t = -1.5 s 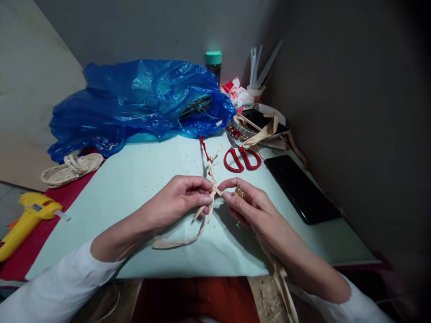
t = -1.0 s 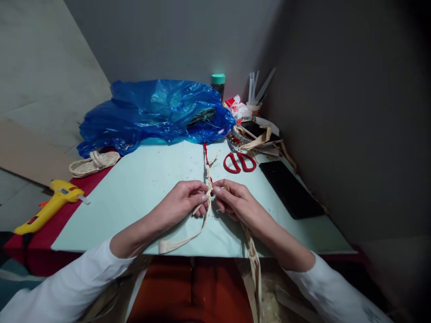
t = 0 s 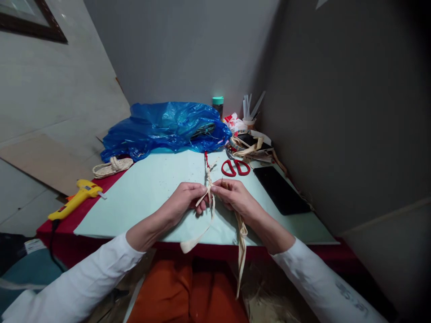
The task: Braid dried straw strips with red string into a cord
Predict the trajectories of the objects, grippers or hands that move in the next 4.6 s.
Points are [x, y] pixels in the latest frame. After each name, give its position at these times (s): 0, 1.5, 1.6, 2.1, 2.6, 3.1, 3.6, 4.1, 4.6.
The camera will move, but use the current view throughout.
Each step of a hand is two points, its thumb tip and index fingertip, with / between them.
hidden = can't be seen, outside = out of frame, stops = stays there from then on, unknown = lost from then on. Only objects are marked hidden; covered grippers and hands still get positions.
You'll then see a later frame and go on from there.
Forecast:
braided straw cord with red string: [209, 187] [196, 183] stops
long dried straw strip: [242, 235] [222, 216] [220, 216] [222, 217] [223, 225] [230, 223] [210, 251] [225, 229] [218, 235]
left hand: [212, 190]/[211, 201] [199, 185]/[201, 182] [200, 186]/[202, 183] [199, 184]/[196, 189] [199, 184]/[197, 187] [199, 185]/[195, 188] [200, 186]/[199, 190] [197, 187]/[197, 187] [190, 193]/[191, 203]
right hand: [210, 186]/[211, 193] [193, 181]/[198, 188] [193, 183]/[199, 189] [193, 187]/[203, 196] [200, 189]/[203, 199] [202, 190]/[207, 196] [202, 205]/[196, 200] [191, 184]/[196, 193] [196, 187]/[200, 203]

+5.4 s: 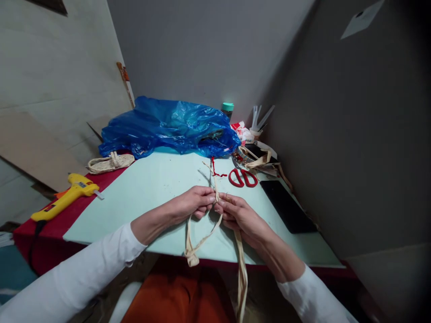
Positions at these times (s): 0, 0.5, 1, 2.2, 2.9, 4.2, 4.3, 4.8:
braided straw cord with red string: [215, 195] [212, 197] [210, 196] [210, 197] [209, 198] [209, 193] [209, 193] [204, 194]
long dried straw strip: [240, 254] [242, 260] [265, 240] [257, 237] [240, 250] [270, 266] [268, 274] [186, 269]
left hand: [221, 200]/[220, 203] [213, 203]/[210, 208] [212, 202]/[208, 208] [214, 201]/[213, 206] [213, 200]/[213, 204] [211, 204]/[200, 211] [210, 203]/[205, 210] [208, 203]/[210, 201]
right hand: [215, 201]/[212, 202] [214, 201]/[213, 200] [241, 186]/[240, 184] [245, 188]/[236, 198] [215, 198]/[213, 201] [215, 208]/[210, 209] [211, 209]/[206, 211] [207, 194]/[205, 205]

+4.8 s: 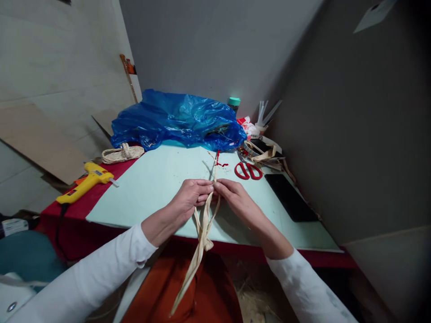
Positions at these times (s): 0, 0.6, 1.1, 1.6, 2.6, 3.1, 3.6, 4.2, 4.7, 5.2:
long dried straw strip: [199, 247] [195, 240] [178, 245] [186, 261] [194, 243] [177, 224] [172, 237] [177, 236] [172, 242] [167, 243]
left hand: [218, 190]/[220, 189] [215, 191]/[215, 187] [210, 189]/[212, 197] [216, 198]/[220, 197] [220, 184]/[222, 182] [220, 196]/[221, 194] [217, 199]/[216, 200] [221, 196]/[216, 198] [217, 198]/[218, 197] [211, 196]/[212, 194]
right hand: [217, 183]/[214, 193] [213, 189]/[218, 202] [216, 188]/[217, 203] [218, 187]/[211, 192] [219, 188]/[217, 195] [216, 194]/[212, 200] [223, 196]/[224, 200] [211, 212]/[210, 206] [213, 191]/[210, 201] [214, 192]/[209, 199]

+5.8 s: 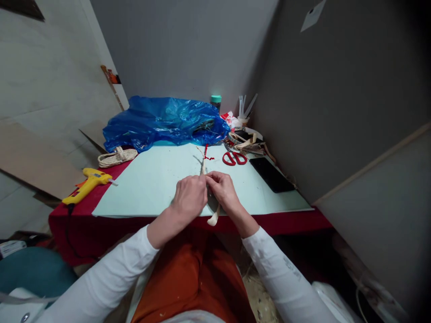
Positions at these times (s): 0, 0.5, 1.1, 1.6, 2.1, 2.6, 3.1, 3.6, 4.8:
long dried straw strip: [179, 222] [189, 221] [222, 228] [218, 235] [223, 228] [229, 221] [225, 223] [233, 222] [240, 225]
left hand: [205, 183]/[204, 184] [201, 172]/[203, 172] [208, 184]/[209, 185] [208, 185]/[206, 193] [206, 183]/[204, 188] [203, 183]/[201, 186] [197, 183]/[199, 192] unknown
right hand: [206, 178]/[203, 183] [205, 177]/[205, 181] [210, 182]/[207, 183] [213, 186]/[215, 186] [215, 187]/[209, 190] [202, 176]/[206, 187] [202, 182]/[207, 193] [205, 182]/[207, 187] [208, 184]/[209, 182]

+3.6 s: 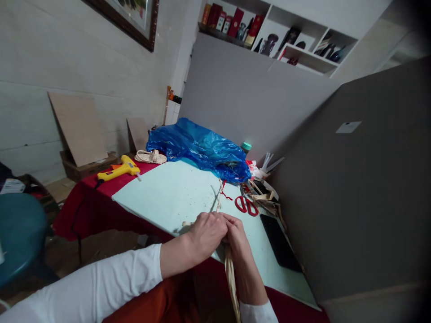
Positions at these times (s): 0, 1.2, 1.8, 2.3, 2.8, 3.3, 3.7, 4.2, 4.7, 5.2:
braided straw cord with red string: [219, 207] [218, 211] [218, 212] [215, 209] [215, 210] [213, 215] [218, 207] [213, 212] [213, 212] [217, 211]
long dried straw strip: [230, 274] [235, 280] hidden hidden [209, 267] [199, 265] [197, 267] [196, 257] [197, 257] [192, 267]
right hand: [217, 216]/[215, 222] [218, 219]/[218, 217] [226, 226]/[224, 230] [215, 233]/[211, 230] unknown

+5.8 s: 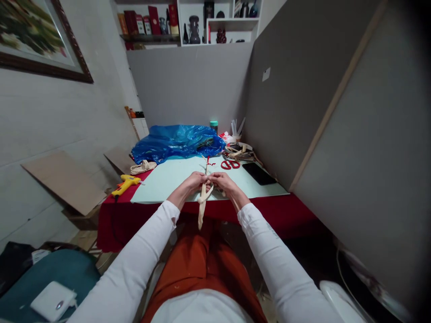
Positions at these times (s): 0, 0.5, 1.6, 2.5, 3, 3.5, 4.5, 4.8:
long dried straw strip: [202, 205] [198, 207] [195, 206] [210, 203] [219, 202] [233, 204] [214, 207] [218, 205]
left hand: [208, 178]/[209, 181] [211, 179]/[210, 181] [204, 184]/[205, 182] [212, 192]/[216, 192] [211, 179]/[210, 180] [209, 184]/[208, 185] [205, 185]/[204, 183] [205, 184]/[202, 183]

